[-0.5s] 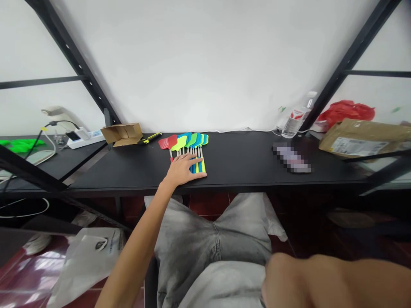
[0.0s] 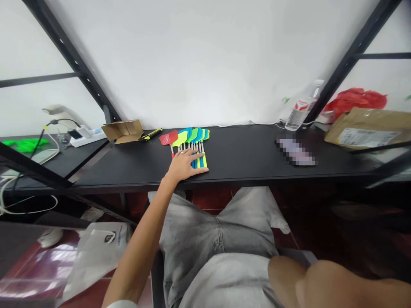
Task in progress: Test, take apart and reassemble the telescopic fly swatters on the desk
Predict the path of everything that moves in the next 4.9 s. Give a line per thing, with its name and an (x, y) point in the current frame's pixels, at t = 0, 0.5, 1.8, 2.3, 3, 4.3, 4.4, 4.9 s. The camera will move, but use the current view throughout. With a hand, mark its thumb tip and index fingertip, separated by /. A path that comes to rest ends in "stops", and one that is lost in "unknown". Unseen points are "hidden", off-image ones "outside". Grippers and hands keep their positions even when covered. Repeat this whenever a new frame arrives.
yellow fly swatter head: (207, 134) (207, 134) (210, 130) (191, 116) (168, 115) (222, 119) (221, 120) (204, 140)
metal telescopic rod: hidden hidden (221, 140) (214, 148) hidden (226, 177) (224, 178) (221, 179)
left hand: (208, 170)/(204, 155) (207, 168)/(203, 155) (194, 168)/(192, 156) (206, 130)/(212, 136) (188, 128)/(192, 140) (229, 135)/(227, 148) (227, 138)/(225, 151) (222, 149)/(220, 147)

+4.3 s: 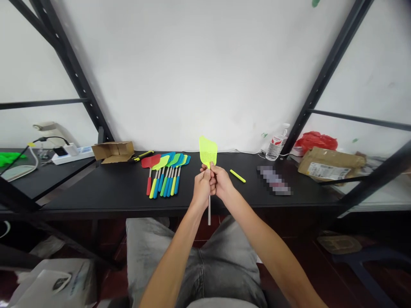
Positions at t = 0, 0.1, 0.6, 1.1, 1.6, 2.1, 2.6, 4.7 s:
yellow fly swatter head: (208, 151) (207, 151) (192, 167) (185, 169) (192, 169) (196, 170) stops
blue fly swatter head: (187, 159) (187, 159) (187, 159) (187, 159) (187, 159) (187, 159) (177, 160) (240, 153)
yellow fly swatter head: (183, 159) (183, 159) (183, 159) (183, 159) (183, 159) (183, 159) (174, 160) (179, 161)
yellow handle grip: (238, 175) (238, 175) (238, 175) (238, 175) (235, 179) (233, 181) (228, 178) hidden
metal telescopic rod: (209, 205) (208, 206) (205, 207) (216, 172) stops
left hand: (213, 165)/(211, 177) (211, 168)/(209, 179) (207, 177)/(205, 175) (207, 164)/(208, 165) (193, 178)/(195, 175) (176, 178)/(171, 177) (171, 181)/(166, 182) (237, 176)/(229, 166)
right hand: (210, 158)/(203, 172) (213, 156)/(205, 166) (198, 169)/(202, 173) (214, 174)/(216, 181) (228, 169)/(233, 165) (231, 173)/(234, 169) (231, 173)/(233, 170) (245, 170)/(244, 167)

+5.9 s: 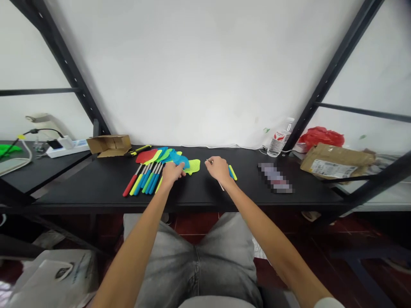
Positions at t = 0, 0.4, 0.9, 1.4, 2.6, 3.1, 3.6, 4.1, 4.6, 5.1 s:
blue fly swatter head: (179, 160) (186, 167) stops
yellow fly swatter head: (178, 154) (178, 154) (170, 154) (219, 137) hidden (222, 147) (174, 150) (191, 164) stops
blue fly swatter head: (171, 155) (171, 155) (171, 155) (171, 155) (171, 155) (171, 155) (171, 155) (171, 155) (183, 145) (231, 129)
yellow handle grip: hidden hidden (160, 188) hidden hidden (227, 172) stops
metal telescopic rod: hidden hidden hidden hidden hidden (245, 187) (221, 192) (212, 182) (215, 173) (215, 173)
left hand: (184, 161)/(183, 171) (179, 166)/(170, 172) (170, 167)/(168, 175) unknown
right hand: (209, 162)/(208, 165) (206, 164)/(205, 164) (197, 159)/(197, 163) (211, 154)/(208, 164) unknown

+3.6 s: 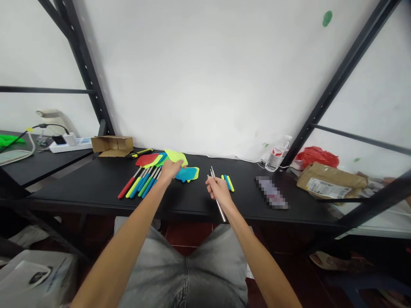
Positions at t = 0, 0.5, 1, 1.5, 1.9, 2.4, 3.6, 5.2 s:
yellow fly swatter head: (176, 157) (190, 171) (190, 171) (190, 171) (190, 171) (190, 171) (190, 171) hidden
blue fly swatter head: (172, 161) (172, 161) (184, 152) (232, 141) (251, 149) (252, 157) (185, 160) (186, 171)
metal telescopic rod: (218, 202) (210, 191) (214, 182) (214, 182) (214, 182) (214, 182) hidden hidden
metal telescopic rod: hidden hidden hidden hidden (243, 169) (254, 189) (211, 190) hidden
left hand: (185, 160)/(186, 167) (164, 179)/(154, 178) (174, 172)/(169, 176) (222, 168)/(219, 183) (242, 174)/(244, 188) (239, 178)/(238, 170) (187, 163)/(187, 172) (213, 180)/(213, 183)
right hand: (207, 176)/(206, 184) (204, 173)/(206, 174) (182, 168)/(180, 177) (223, 157)/(219, 169) (252, 155)/(247, 168) (251, 172)/(249, 170) (205, 170)/(203, 177) unknown

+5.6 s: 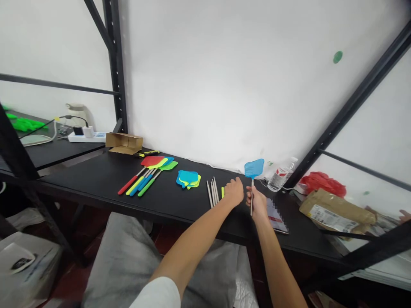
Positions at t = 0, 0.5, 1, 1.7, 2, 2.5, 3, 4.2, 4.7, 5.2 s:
blue fly swatter head: (254, 168) (242, 167) (188, 158) (191, 173) stops
green fly swatter head: (170, 165) (170, 165) (170, 165) (170, 165) (170, 162) (202, 151) (231, 159) (258, 168) (227, 166) (181, 157)
metal telescopic rod: (252, 198) (240, 205) (212, 215) (203, 200) hidden hidden hidden hidden hidden hidden
metal telescopic rod: hidden hidden hidden hidden hidden (189, 166) (222, 174) (255, 202) (240, 210) (213, 210)
left hand: (239, 190)/(238, 183) (237, 180)/(236, 181) (191, 164)/(190, 174) (155, 177)/(151, 177) (157, 174)/(152, 177) (186, 173)/(183, 173) (223, 179)/(216, 190) (235, 192)/(229, 184) (235, 176)/(233, 183) (189, 165)/(188, 170)
right hand: (251, 183)/(247, 188) (238, 184)/(234, 185) (205, 182)/(200, 193) (205, 181)/(204, 183) (197, 176)/(197, 177) (193, 168)/(188, 178) (222, 168)/(219, 176) (254, 186)/(251, 192) (234, 182)/(230, 189) (205, 181)/(202, 188)

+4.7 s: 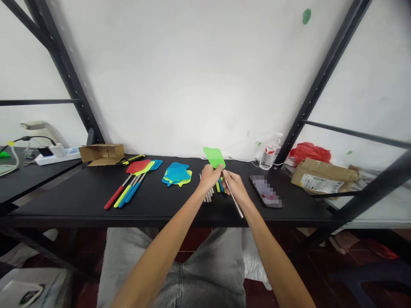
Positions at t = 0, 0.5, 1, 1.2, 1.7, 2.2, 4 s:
green fly swatter head: (215, 157) (164, 157) (163, 175) stops
blue fly swatter head: (157, 164) (157, 164) (157, 164) (157, 164) (161, 156) (205, 145) hidden
metal telescopic rod: (234, 198) (208, 202) (200, 197) hidden hidden hidden hidden
left hand: (224, 165)/(223, 173) (176, 163)/(176, 169) (153, 179)/(147, 177) (139, 185)/(132, 185) (143, 177)/(139, 180) unknown
right hand: (223, 171)/(221, 179) (195, 176)/(194, 184) (196, 176)/(195, 177) (195, 175)/(196, 176) (177, 171)/(177, 178) (196, 159)/(194, 167) (193, 177)/(194, 180)

